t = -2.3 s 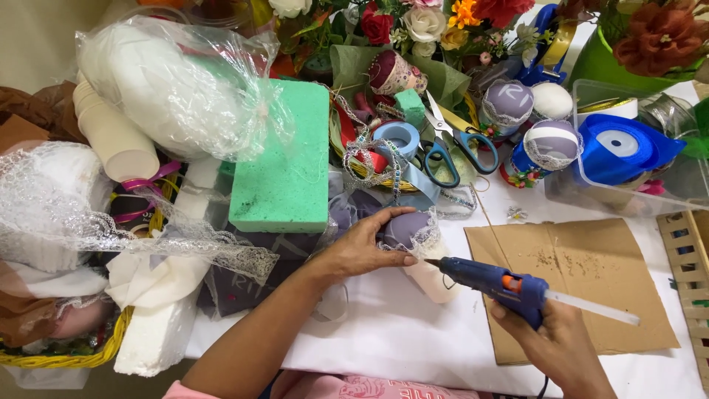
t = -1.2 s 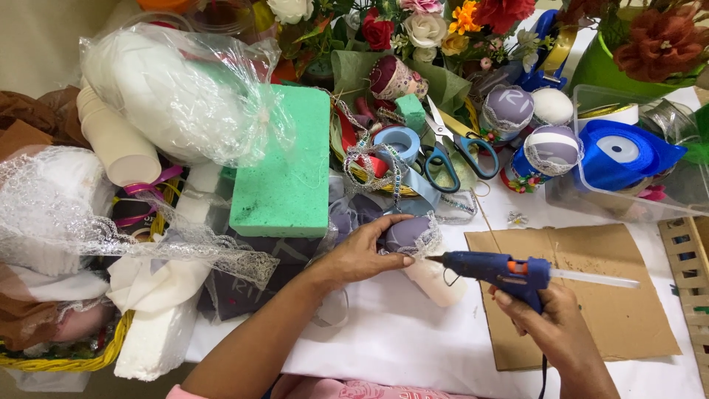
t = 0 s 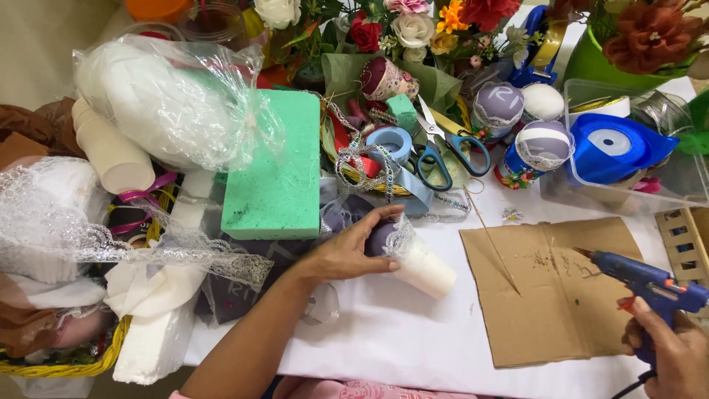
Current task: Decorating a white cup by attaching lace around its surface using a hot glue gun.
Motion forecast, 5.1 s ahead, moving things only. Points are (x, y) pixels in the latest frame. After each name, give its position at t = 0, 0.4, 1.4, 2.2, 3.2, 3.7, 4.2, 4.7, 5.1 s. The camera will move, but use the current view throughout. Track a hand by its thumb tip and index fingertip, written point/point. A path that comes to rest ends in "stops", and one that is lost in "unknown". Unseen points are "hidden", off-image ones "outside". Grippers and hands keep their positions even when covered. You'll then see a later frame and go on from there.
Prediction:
blue hot glue gun: (656, 288) (626, 282) (490, 274) (619, 304) (575, 312) (490, 300) (477, 298) (475, 297) (494, 310)
white cup with purple ball top and lace trim: (410, 257) (411, 255) (405, 261) (414, 277) (428, 254) (422, 255) stops
left hand: (398, 269)/(403, 209) (392, 257)/(405, 212) (386, 272)/(404, 219) (397, 276)/(412, 233) (395, 282)/(419, 229) (394, 282)/(415, 233) (404, 291)/(413, 236) (404, 282)/(410, 232) (395, 277)/(407, 229)
right hand: (636, 296)/(625, 304) (613, 301)/(595, 300) (487, 302)/(508, 317) (605, 321)/(599, 322) (558, 331)/(558, 316) (484, 318)/(498, 328) (472, 316)/(484, 318) (469, 312)/(479, 307) (485, 328)/(499, 334)

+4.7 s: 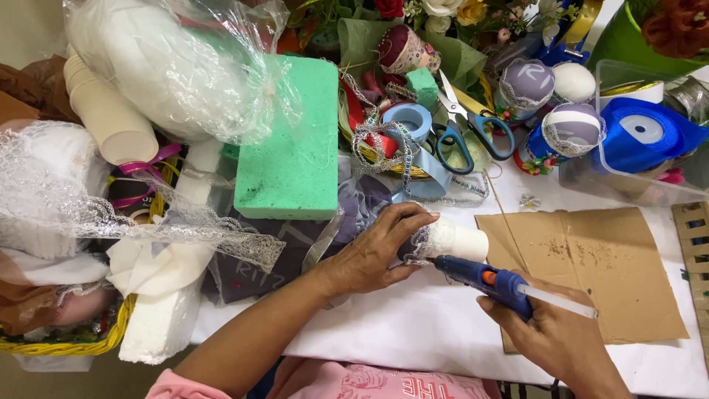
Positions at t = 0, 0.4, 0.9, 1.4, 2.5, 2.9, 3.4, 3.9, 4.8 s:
blue hot glue gun: (493, 283) (513, 297) (503, 267) (540, 263) (504, 273) (508, 273) (535, 259) (669, 264) (655, 271)
white cup with purple ball top and lace trim: (440, 241) (439, 239) (438, 236) (437, 238) (439, 250) (440, 249) (439, 256) (441, 247) (443, 231)
left hand: (421, 266)/(433, 215) (412, 260)/(430, 212) (406, 258)/(431, 211) (414, 264)/(429, 208) (418, 275)/(436, 228) (421, 280)/(435, 229) (425, 274)/(422, 254) (407, 290)/(421, 221) (445, 244)/(442, 204)
right hand: (487, 298)/(496, 293) (504, 314)/(517, 320) (497, 291)/(531, 315) (526, 285)/(550, 313) (501, 299)/(516, 312) (504, 299)/(518, 313) (525, 284)/(533, 297) (661, 280)/(655, 289) (557, 278)/(553, 258)

